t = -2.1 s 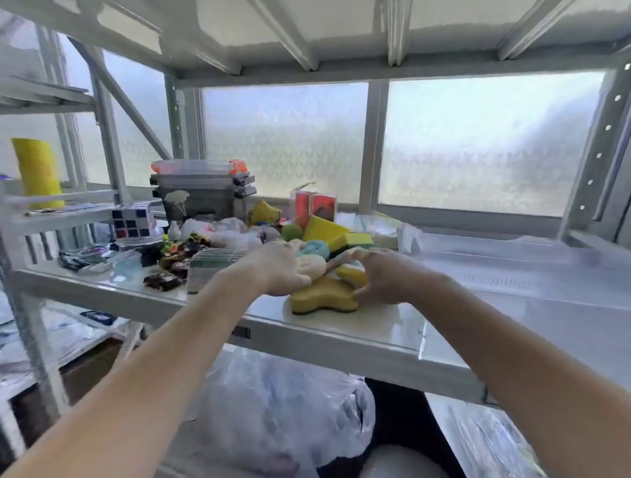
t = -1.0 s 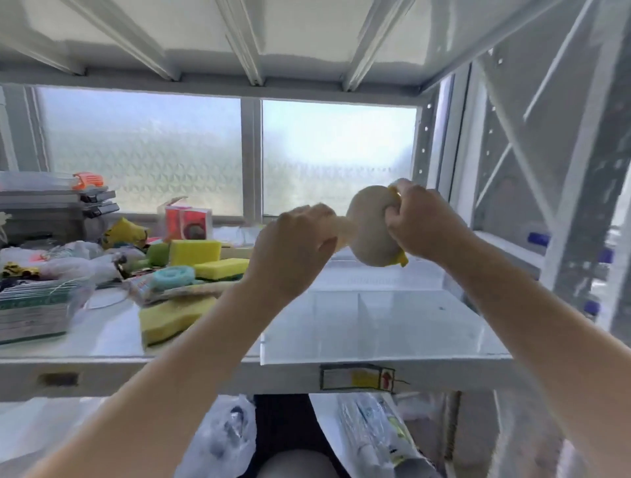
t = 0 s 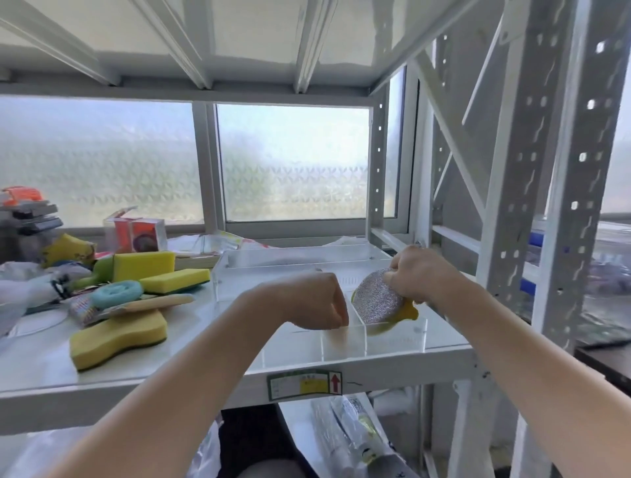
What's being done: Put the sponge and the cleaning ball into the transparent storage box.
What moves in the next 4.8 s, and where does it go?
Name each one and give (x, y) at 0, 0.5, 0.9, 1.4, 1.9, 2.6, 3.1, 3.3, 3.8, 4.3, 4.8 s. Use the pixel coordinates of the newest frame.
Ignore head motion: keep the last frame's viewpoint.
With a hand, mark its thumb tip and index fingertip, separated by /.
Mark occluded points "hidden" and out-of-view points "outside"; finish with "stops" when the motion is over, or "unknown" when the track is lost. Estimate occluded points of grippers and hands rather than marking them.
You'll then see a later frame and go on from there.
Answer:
beige round scrubber: (337, 327) (333, 315) stops
wavy yellow sponge: (118, 338) (118, 338) (118, 338) (113, 327) (122, 252) (213, 279) (224, 320) (222, 322) (228, 323) stops
rainbow striped cleaning cloth: (146, 305) (146, 305) (146, 305) (107, 305) (189, 206) (341, 225) (349, 253) (345, 253) stops
teal round scrubber: (116, 294) (116, 294) (116, 294) (116, 294) (116, 294) (116, 294) (116, 294) (116, 294) (116, 294) (91, 295) (100, 291)
left hand: (342, 316)/(349, 323) (256, 278)/(269, 279) (99, 321)/(92, 268) (109, 345)/(102, 299) (117, 273)/(112, 230) (205, 276)/(209, 242) (214, 315)/(235, 283) (204, 324)/(233, 279) (113, 297)/(105, 260) (109, 322)/(98, 293) (97, 316)/(93, 314)
right hand: (387, 272)/(391, 270) (299, 236)/(310, 219) (120, 304)/(133, 280) (133, 290)/(130, 290) (203, 187)/(195, 188) (361, 212)/(357, 211) (368, 237)/(358, 230) (362, 242)/(353, 228) (170, 224)/(174, 203) (92, 310)/(112, 293) (102, 294)/(124, 273)

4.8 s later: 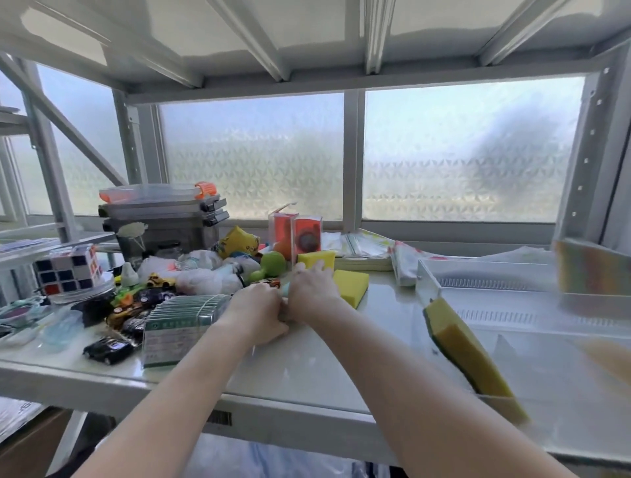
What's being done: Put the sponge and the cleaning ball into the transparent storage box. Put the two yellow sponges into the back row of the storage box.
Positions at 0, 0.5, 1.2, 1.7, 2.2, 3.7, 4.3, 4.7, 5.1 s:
rainbow striped cleaning cloth: hidden (312, 221) (450, 240) (478, 232) (594, 247) (613, 276) stops
teal round scrubber: (286, 290) (391, 175) (555, 371) (556, 379) stops
rectangular yellow sponge: (317, 262) (317, 262) (317, 262) (317, 262) (317, 262) (317, 262) (317, 262) (309, 274) (302, 277)
rectangular yellow sponge: (350, 287) (350, 287) (350, 287) (350, 287) (350, 287) (350, 287) (350, 287) (348, 280) (368, 254)
left hand: (289, 318)/(281, 313) (304, 239)/(290, 231) (460, 268)/(441, 219) (501, 260)/(470, 205) (623, 254)/(603, 236) (492, 231)/(521, 219) (295, 286)/(280, 249) (308, 289)/(301, 259) (297, 275)/(284, 253)
right hand: (288, 293)/(302, 272) (382, 166)/(400, 193) (531, 333)/(545, 327) (619, 306)/(611, 289) outside outside (322, 278)/(325, 264) (324, 300)/(334, 279) (340, 309)/(356, 291)

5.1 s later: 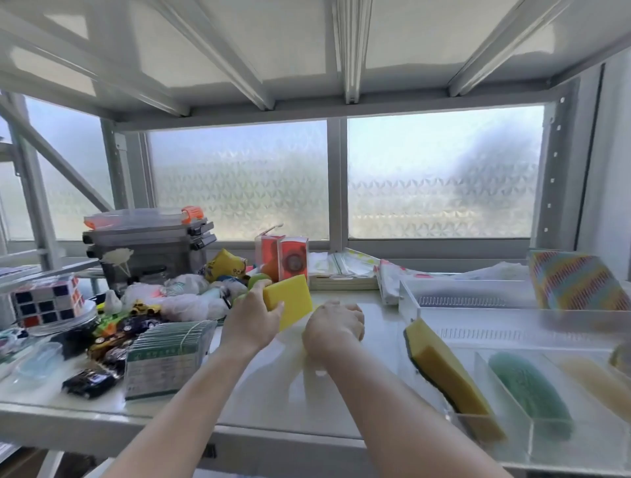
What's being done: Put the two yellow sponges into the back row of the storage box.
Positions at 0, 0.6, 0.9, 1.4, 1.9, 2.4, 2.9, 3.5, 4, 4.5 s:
rectangular yellow sponge: (287, 301) (302, 197) (391, 209) (434, 257) (452, 281) (448, 289) (440, 309) (442, 310) (460, 215) (449, 272)
rectangular yellow sponge: (351, 275) (398, 204) (529, 217) (550, 234) (506, 250) (493, 256) (462, 269) (459, 272) (466, 249) (459, 300)
left hand: (282, 298)/(270, 277) (292, 194)/(268, 178) (401, 226)/(359, 198) (445, 275)/(418, 252) (460, 290)/(434, 278) (458, 297)/(427, 279) (419, 270)/(425, 282) (444, 273)/(423, 305) (449, 271)/(392, 218) (432, 293)/(431, 232)
right hand: (327, 331)/(342, 312) (384, 213)/(424, 186) (499, 227)/(561, 189) (520, 243)/(574, 219) (481, 257)/(530, 235) (465, 261)/(517, 236) (435, 268)/(489, 253) (472, 271)/(468, 288) (468, 243)/(466, 211) (465, 297)/(439, 258)

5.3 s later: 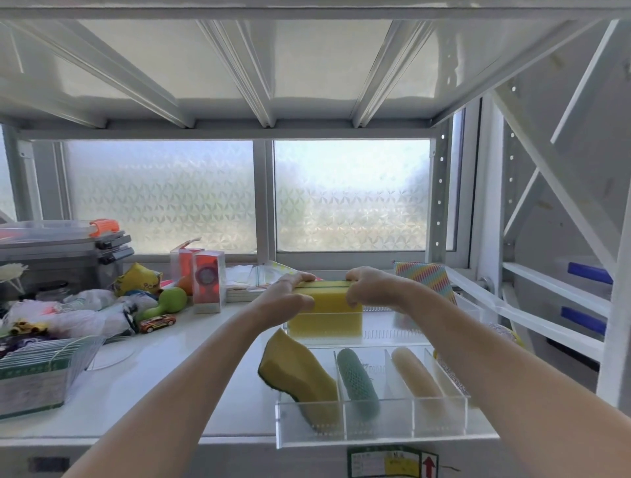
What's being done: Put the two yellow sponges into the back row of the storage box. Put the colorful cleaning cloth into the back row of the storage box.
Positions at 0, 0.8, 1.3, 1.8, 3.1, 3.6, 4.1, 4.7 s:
rainbow striped cleaning cloth: (426, 284) (426, 284) (426, 284) (426, 284) (456, 289) (453, 280) (444, 278) (437, 290)
rectangular yellow sponge: (324, 286) (327, 284) (327, 284) (331, 281) (341, 280) stops
left hand: (313, 306)/(318, 279) (313, 305)/(321, 279) (314, 306)/(320, 281) (313, 303)/(327, 276) (427, 291)/(409, 279) (419, 279)/(409, 251) (406, 283)/(403, 248) (396, 291)/(392, 277)
right hand: (351, 302)/(343, 296) (350, 298)/(336, 277) (347, 297)/(335, 275) (349, 298)/(339, 274) (436, 280)/(447, 263) (430, 281)/(447, 259) (434, 265)/(434, 253) (443, 283)/(432, 270)

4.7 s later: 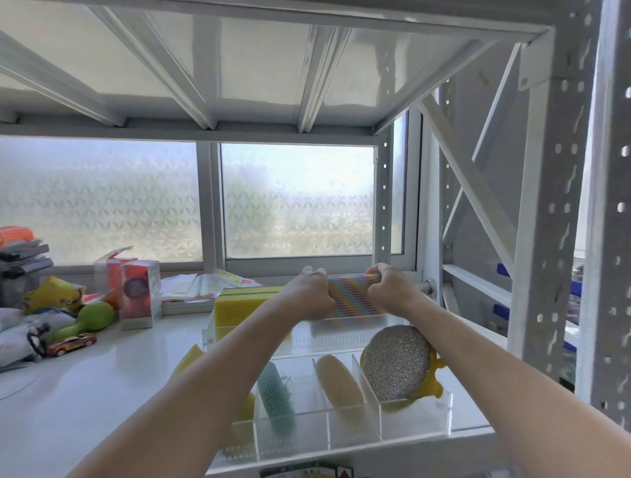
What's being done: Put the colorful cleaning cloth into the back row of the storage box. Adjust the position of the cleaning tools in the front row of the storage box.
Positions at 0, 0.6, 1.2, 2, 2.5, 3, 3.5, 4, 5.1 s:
beige round scrubber: (341, 387) (341, 387) (341, 387) (341, 387) (341, 387) (341, 387) (348, 389) (355, 373) (353, 381)
silver and yellow round scouring sponge: (400, 365) (400, 365) (400, 365) (400, 365) (400, 365) (400, 365) (403, 379) (413, 362) (398, 373)
left hand: (327, 299)/(327, 284) (333, 297)/(331, 282) (329, 291)/(334, 273) (329, 282)/(333, 271) (335, 282)/(333, 252) (375, 344)/(382, 291) (352, 386)/(336, 345) (378, 378)/(368, 329) (367, 394)/(361, 344)
right hand: (374, 288)/(366, 275) (371, 291)/(360, 276) (361, 290)/(349, 285) (360, 281)/(350, 284) (357, 285)/(351, 258) (384, 328)/(374, 287) (395, 361)/(396, 318) (396, 336)/(393, 302) (383, 347)/(379, 324)

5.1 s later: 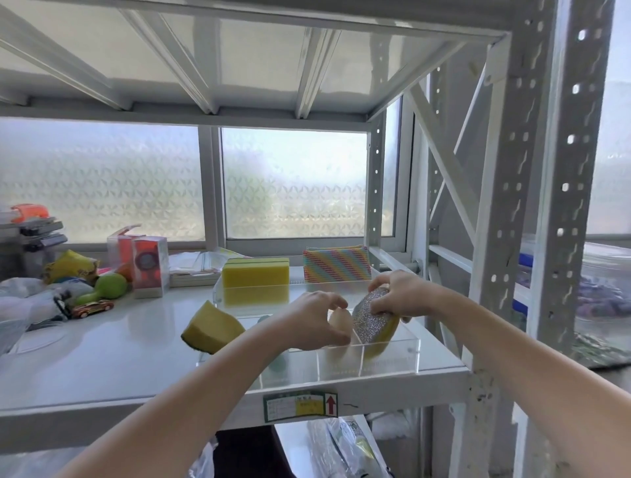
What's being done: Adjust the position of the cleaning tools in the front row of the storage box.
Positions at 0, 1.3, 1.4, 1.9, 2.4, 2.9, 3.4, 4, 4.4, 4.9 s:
beige round scrubber: (339, 330) (340, 336) (338, 336) (332, 345) stops
silver and yellow round scouring sponge: (376, 321) (377, 326) (376, 327) (319, 327) stops
wavy yellow sponge: (216, 334) (216, 334) (216, 334) (216, 334) (212, 345) (217, 333) (215, 345) (215, 346) (219, 332) (238, 336)
teal round scrubber: (273, 345) (273, 345) (273, 345) (273, 345) (232, 352) (247, 352) (251, 351) (244, 351) (245, 348) (274, 345)
left hand: (351, 339)/(348, 303) (359, 338)/(348, 309) (360, 334)/(347, 305) (246, 321)/(243, 279) (228, 347)/(230, 298) (235, 338)/(232, 286) (227, 351)/(227, 310) (231, 349)/(232, 311) (239, 339)/(234, 278) (262, 340)/(283, 304)
right hand: (366, 305)/(364, 289) (368, 300)/(371, 296) (366, 301)/(371, 296) (249, 335)/(258, 307) (260, 347)/(260, 315) (264, 349)/(270, 320) (267, 337)/(269, 312) (263, 340)/(265, 316) (267, 337)/(273, 314) (297, 320)/(306, 317)

